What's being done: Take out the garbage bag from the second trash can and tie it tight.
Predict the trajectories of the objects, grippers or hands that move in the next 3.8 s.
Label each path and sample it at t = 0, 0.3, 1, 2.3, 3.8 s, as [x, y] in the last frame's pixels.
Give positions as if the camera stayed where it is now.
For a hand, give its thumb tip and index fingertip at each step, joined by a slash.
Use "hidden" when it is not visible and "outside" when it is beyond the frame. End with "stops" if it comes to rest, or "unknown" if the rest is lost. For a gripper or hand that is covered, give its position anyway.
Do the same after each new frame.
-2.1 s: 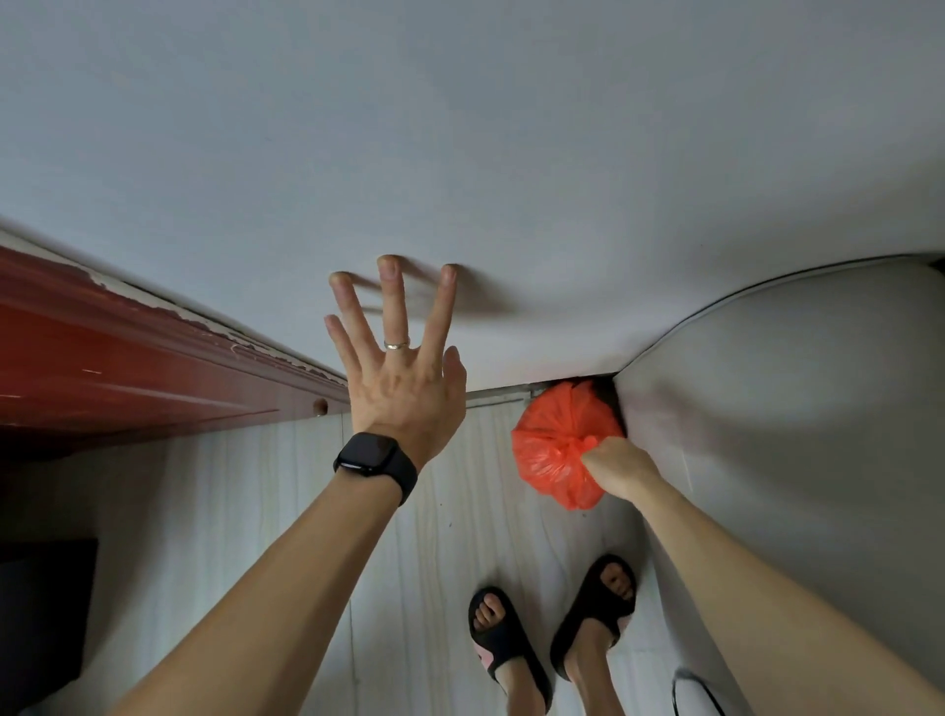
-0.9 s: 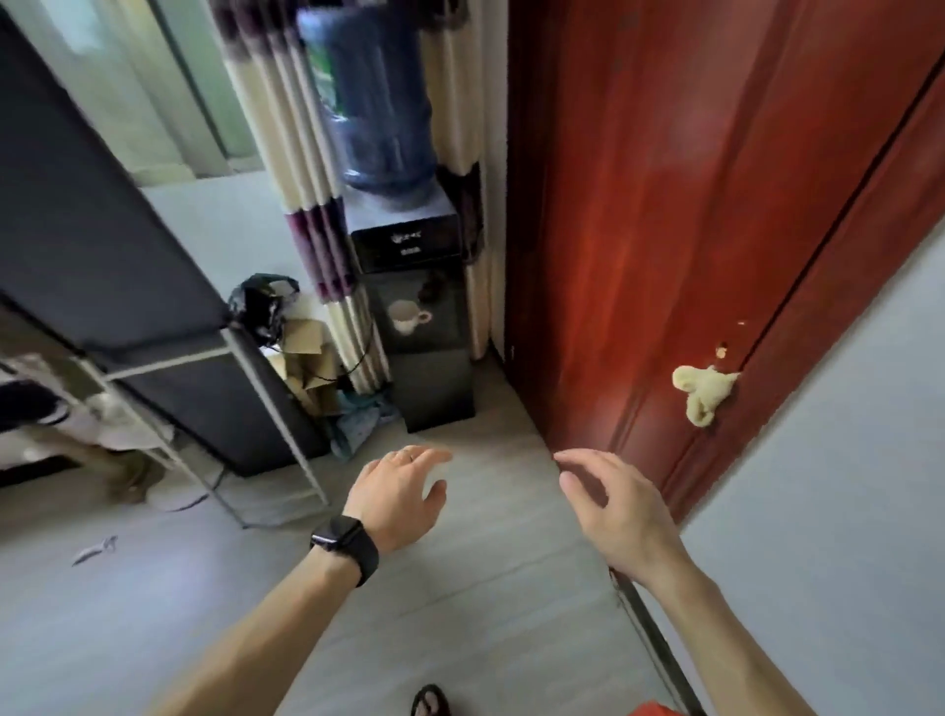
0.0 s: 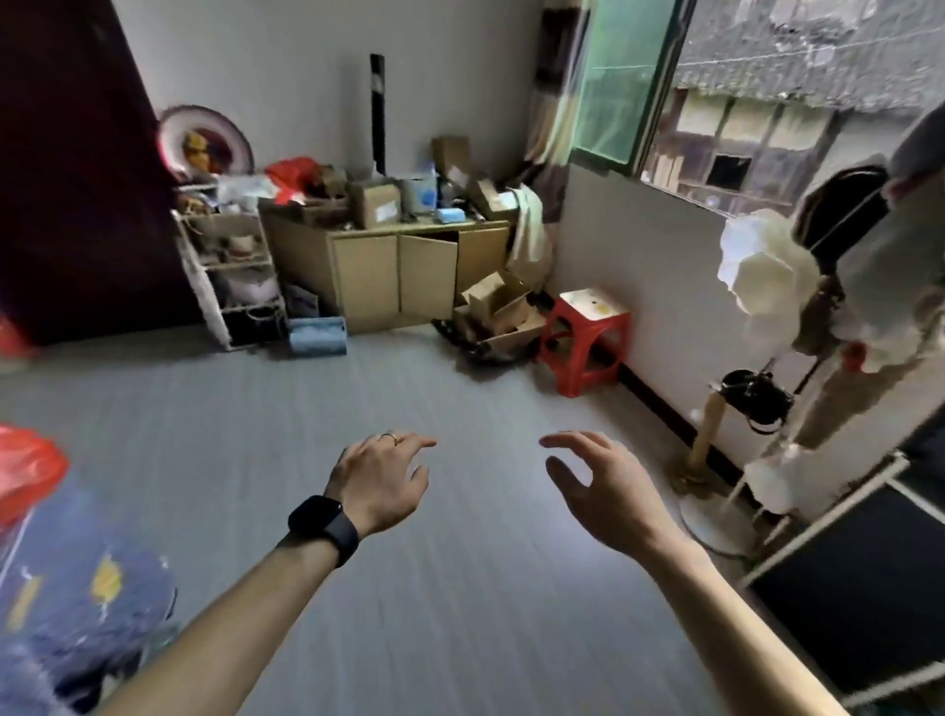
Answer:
left hand: [423, 464]/[432, 438] [295, 401]/[304, 382] [109, 290]/[106, 284] outside outside
right hand: [548, 464]/[538, 445] [385, 368]/[376, 359] [195, 256]/[187, 256] outside outside

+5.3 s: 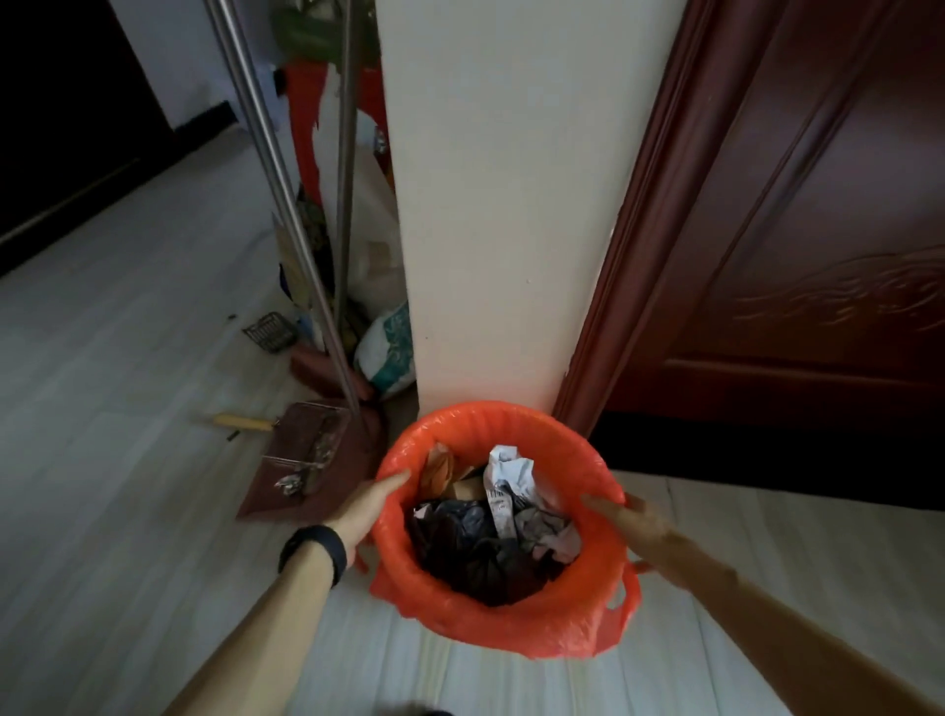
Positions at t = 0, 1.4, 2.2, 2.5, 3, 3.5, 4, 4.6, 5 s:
red garbage bag with loop handles: [499, 528] [499, 537] [511, 529] [500, 529] [493, 528] [496, 506] [506, 553] [505, 555] [513, 514]
left hand: [414, 465]/[417, 488] [448, 520]/[401, 480] [444, 552]/[399, 509] [385, 461]/[319, 488] [382, 467]/[382, 485] [405, 381]/[401, 407] [521, 386]/[511, 397] [409, 570]/[379, 511] [408, 574]/[370, 512]
right hand: [581, 492]/[589, 502] [608, 579]/[612, 609] [649, 439]/[649, 446] [604, 424]/[608, 453] [581, 456]/[589, 470] [561, 396]/[560, 408] [468, 474]/[489, 463] [517, 460]/[530, 453] [586, 261]/[589, 294]

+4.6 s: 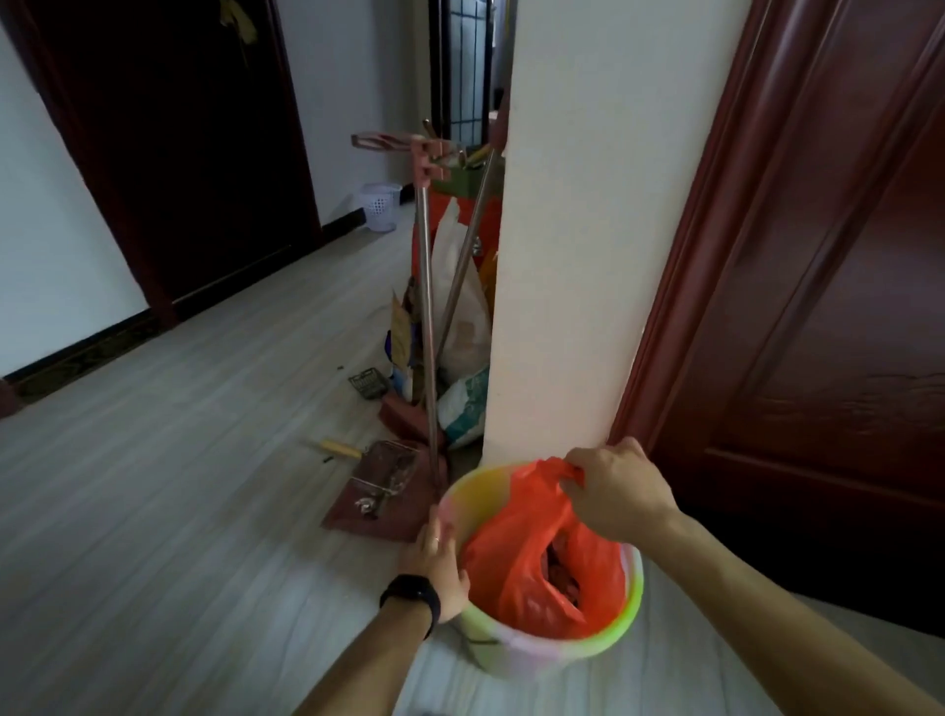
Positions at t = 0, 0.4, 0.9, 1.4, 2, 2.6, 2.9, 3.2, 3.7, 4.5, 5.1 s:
red garbage bag with loop handles: [542, 561] [552, 522] [674, 440] [890, 618] [783, 681] [779, 706] outside outside outside outside outside
left hand: [464, 567]/[447, 520] [463, 571]/[440, 518] [559, 416]/[558, 354] [936, 476]/[928, 470] [835, 584]/[824, 601] [739, 573]/[738, 596] [740, 609]/[735, 650] [712, 589]/[729, 622] [726, 606]/[731, 616] [784, 646]/[782, 675] [793, 708]/[797, 696]
right hand: [558, 472]/[568, 475] [612, 344]/[615, 365] [818, 185]/[785, 221] outside [807, 645]/[812, 634] [818, 667]/[799, 665] [883, 657]/[844, 632] [838, 686]/[829, 678] [829, 682]/[803, 687] [814, 667]/[767, 686] [817, 671]/[789, 680]

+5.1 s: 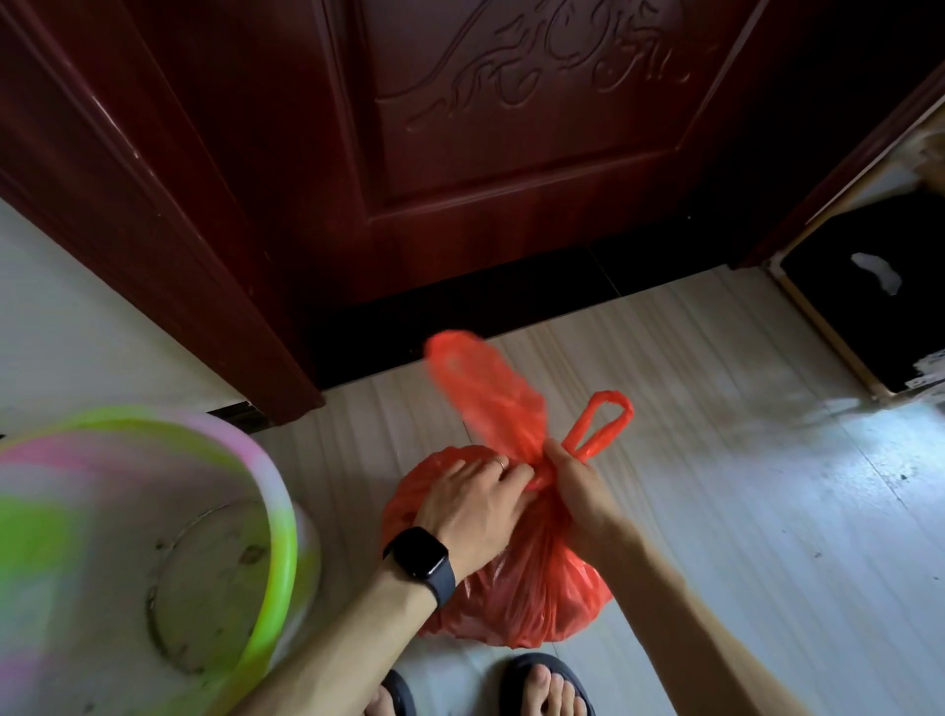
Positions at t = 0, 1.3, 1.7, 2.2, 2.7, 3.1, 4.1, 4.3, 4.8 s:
red garbage bag with loop handles: [502, 555] [500, 563] [516, 572] [514, 574] [539, 542] [522, 512] [517, 497] [519, 521] [515, 538]
left hand: [526, 496]/[527, 477] [515, 430]/[523, 444] [500, 435]/[485, 422] [456, 465]/[467, 424] [455, 467]/[476, 458] [434, 419]/[380, 401] [476, 424]/[478, 440] [480, 438]/[480, 457] [411, 465]/[422, 472]
right hand: [540, 433]/[519, 460] [521, 475]/[523, 463] [520, 490]/[512, 476] [581, 461]/[578, 491] [676, 520]/[656, 544] [659, 490]/[610, 510] [542, 448]/[537, 476] [542, 455]/[531, 473] [539, 487]/[518, 513]

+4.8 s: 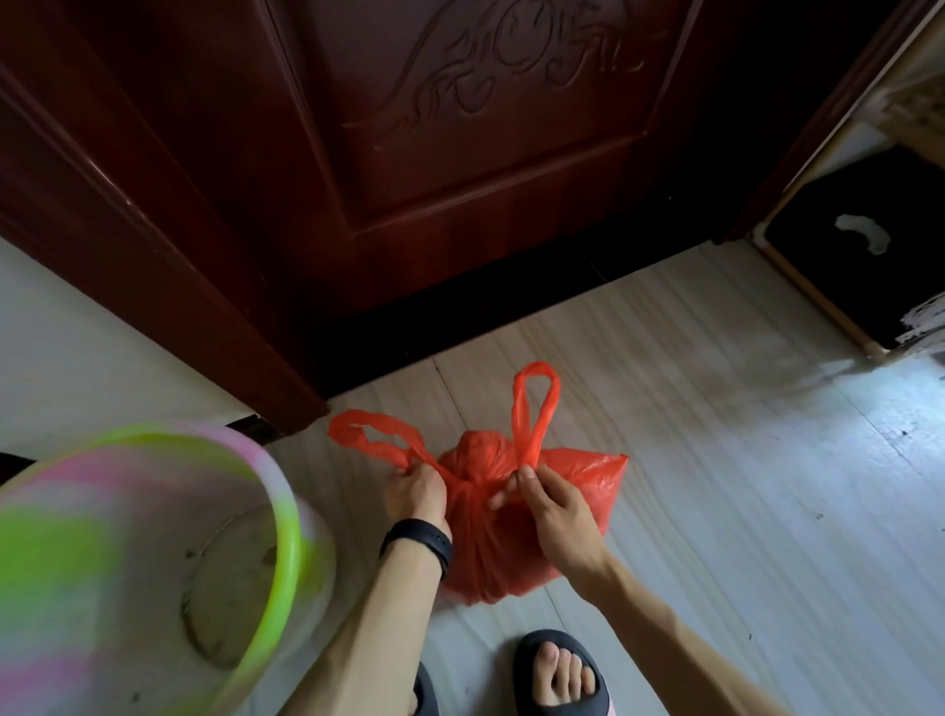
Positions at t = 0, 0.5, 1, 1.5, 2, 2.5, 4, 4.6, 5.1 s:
red garbage bag with loop handles: [509, 517] [525, 544] [521, 544] [519, 545] [524, 549] [513, 553] [529, 539] [541, 527] [558, 527]
left hand: [409, 458]/[421, 465] [513, 459]/[511, 457] [517, 476]/[517, 464] [536, 492]/[538, 468] [538, 497]/[560, 477] [533, 476]/[530, 483] [506, 483]/[510, 483] [488, 506]/[482, 492] [554, 484]/[557, 456]
right hand: [524, 465]/[507, 492] [544, 467]/[524, 471] [538, 489]/[524, 490] [552, 449]/[527, 469] [563, 442]/[538, 466] [545, 470]/[527, 480] [533, 479]/[547, 479] [591, 486]/[596, 496] [584, 427]/[574, 447]

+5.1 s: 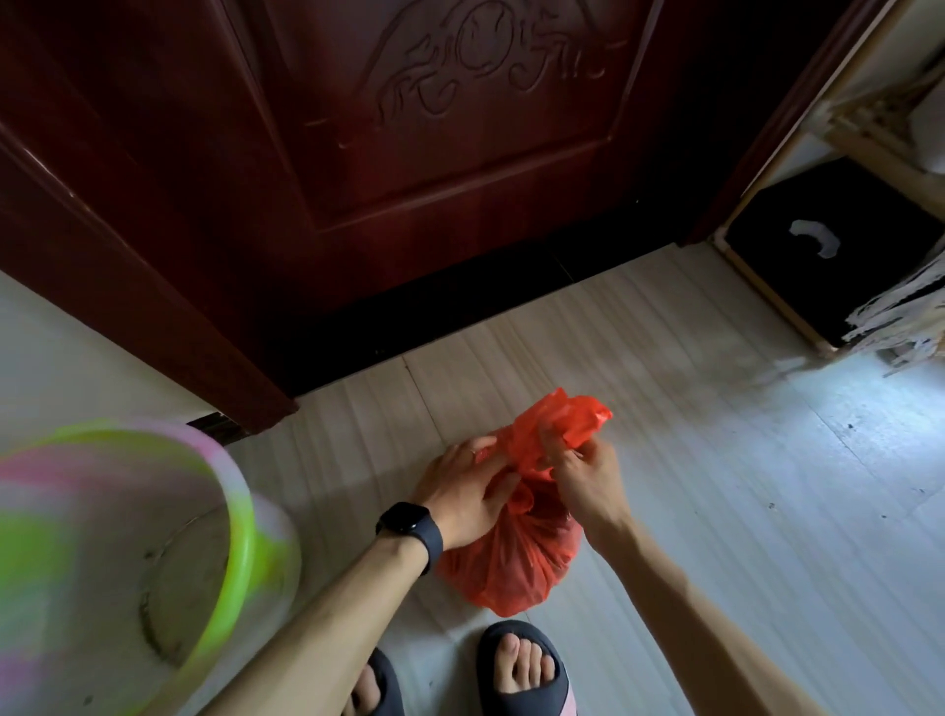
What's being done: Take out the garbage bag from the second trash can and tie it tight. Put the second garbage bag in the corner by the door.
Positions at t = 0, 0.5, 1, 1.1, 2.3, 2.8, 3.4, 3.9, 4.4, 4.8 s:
red garbage bag with loop handles: [517, 520] [473, 511] [469, 479] [466, 475] hidden hidden hidden hidden hidden hidden
left hand: [514, 478]/[519, 451] [466, 471]/[466, 468] [501, 476]/[464, 426] [495, 473]/[462, 426] unknown
right hand: [542, 422]/[532, 441] [550, 403]/[539, 430] [498, 338]/[496, 343] [515, 346]/[500, 341] unknown

